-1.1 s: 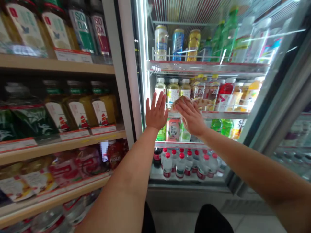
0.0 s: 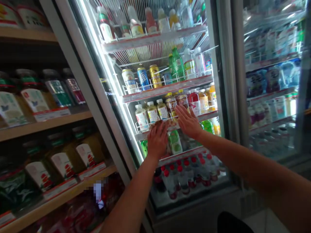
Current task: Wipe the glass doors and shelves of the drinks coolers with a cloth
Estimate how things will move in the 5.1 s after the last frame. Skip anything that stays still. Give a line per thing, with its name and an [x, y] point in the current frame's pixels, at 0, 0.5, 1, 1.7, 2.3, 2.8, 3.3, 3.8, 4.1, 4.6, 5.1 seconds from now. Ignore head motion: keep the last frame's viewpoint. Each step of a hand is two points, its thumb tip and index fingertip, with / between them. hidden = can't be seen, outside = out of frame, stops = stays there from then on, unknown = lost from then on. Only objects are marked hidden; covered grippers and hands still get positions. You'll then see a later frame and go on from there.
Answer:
small brown patterned cloth: [158, 126] [153, 121] [169, 124] [184, 139] [171, 126] [147, 127] [139, 136] [156, 137] [161, 122] [175, 123] [174, 127]
left hand: [166, 132]/[168, 122] [160, 132]/[163, 120] [174, 134]/[179, 126] [185, 144]/[190, 140] [174, 135]/[178, 126] [151, 136]/[154, 127] [142, 143]/[145, 135] [155, 141]/[161, 134] [164, 131]/[168, 122] [175, 131]/[180, 122] [173, 133]/[181, 127]
right hand: [179, 119]/[174, 108] [185, 120]/[182, 109] stops

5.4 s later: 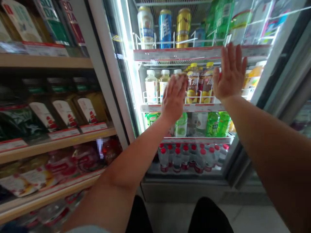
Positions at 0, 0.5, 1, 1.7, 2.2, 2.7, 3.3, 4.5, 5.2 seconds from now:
small brown patterned cloth: [180, 80] [203, 99] [180, 82] [161, 110] [141, 94] [153, 89] [182, 98] [206, 97] [183, 107]
left hand: [181, 94]/[187, 82] [199, 105]/[209, 99] [177, 98]/[188, 89] [157, 115]/[168, 113] [142, 108]/[150, 100] [153, 104]/[160, 93] [179, 109]/[191, 103] [200, 106]/[209, 103] [176, 113]/[185, 112]

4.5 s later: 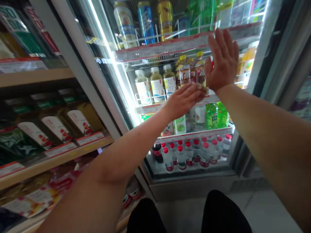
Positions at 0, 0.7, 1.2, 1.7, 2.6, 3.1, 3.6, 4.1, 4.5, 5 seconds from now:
small brown patterned cloth: [199, 89] [177, 104] [152, 106] [128, 95] [182, 86] [196, 98] [198, 74] [171, 74] [159, 82] [166, 100]
left hand: [195, 99]/[204, 95] [171, 111]/[180, 108] [148, 113]/[157, 110] [133, 112]/[139, 102] [179, 93]/[188, 89] [190, 102]/[199, 102] [191, 90]/[202, 84] [169, 90]/[180, 84] [159, 99]/[167, 89] [160, 104]/[173, 101]

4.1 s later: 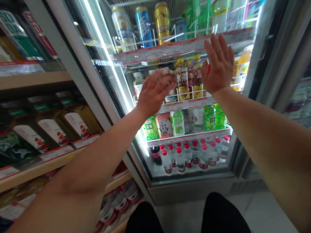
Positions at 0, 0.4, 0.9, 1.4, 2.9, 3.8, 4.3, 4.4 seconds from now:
small brown patterned cloth: [169, 77] [156, 85] [163, 102] [183, 100] [171, 96] [148, 113] [155, 98] [158, 79]
left hand: [166, 93]/[178, 87] [157, 101]/[164, 92] [158, 106]/[170, 104] [174, 104]/[191, 98] [164, 102]/[176, 97] [142, 114]/[150, 108] [148, 102]/[160, 96] [152, 93]/[164, 83]

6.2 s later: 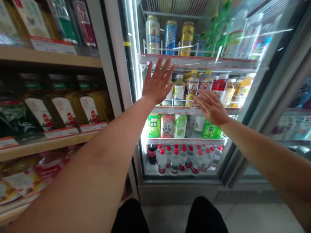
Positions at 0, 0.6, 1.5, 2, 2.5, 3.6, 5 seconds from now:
small brown patterned cloth: [198, 100] [206, 66] [192, 65] [182, 69] [202, 62] [190, 70] [188, 74]
left hand: [170, 83]/[177, 64] [170, 85]/[177, 65] [171, 84]/[176, 65] [171, 84]/[175, 65] [170, 85]/[175, 66] [173, 86]/[176, 65] [170, 89]/[172, 69]
right hand: [199, 103]/[193, 96] [204, 72]/[200, 65] [175, 82]/[172, 66] [184, 73]/[180, 62] [196, 68]/[194, 55] [191, 77]/[188, 64] [186, 84]/[181, 72]

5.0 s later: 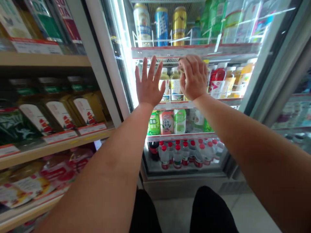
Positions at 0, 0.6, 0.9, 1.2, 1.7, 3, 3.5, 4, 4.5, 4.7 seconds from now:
small brown patterned cloth: [183, 65] [182, 70] [174, 79] [173, 81] [196, 53] [185, 69] [205, 55] [195, 71] [200, 75] [233, 54]
right hand: [181, 77]/[176, 64] [182, 80]/[176, 67] [178, 84]/[171, 75] [177, 88]/[170, 78] [193, 65]/[189, 50] [191, 74]/[183, 63] [203, 68]/[197, 50] [197, 77]/[192, 63] [205, 82]/[198, 68] [228, 66]/[234, 42]

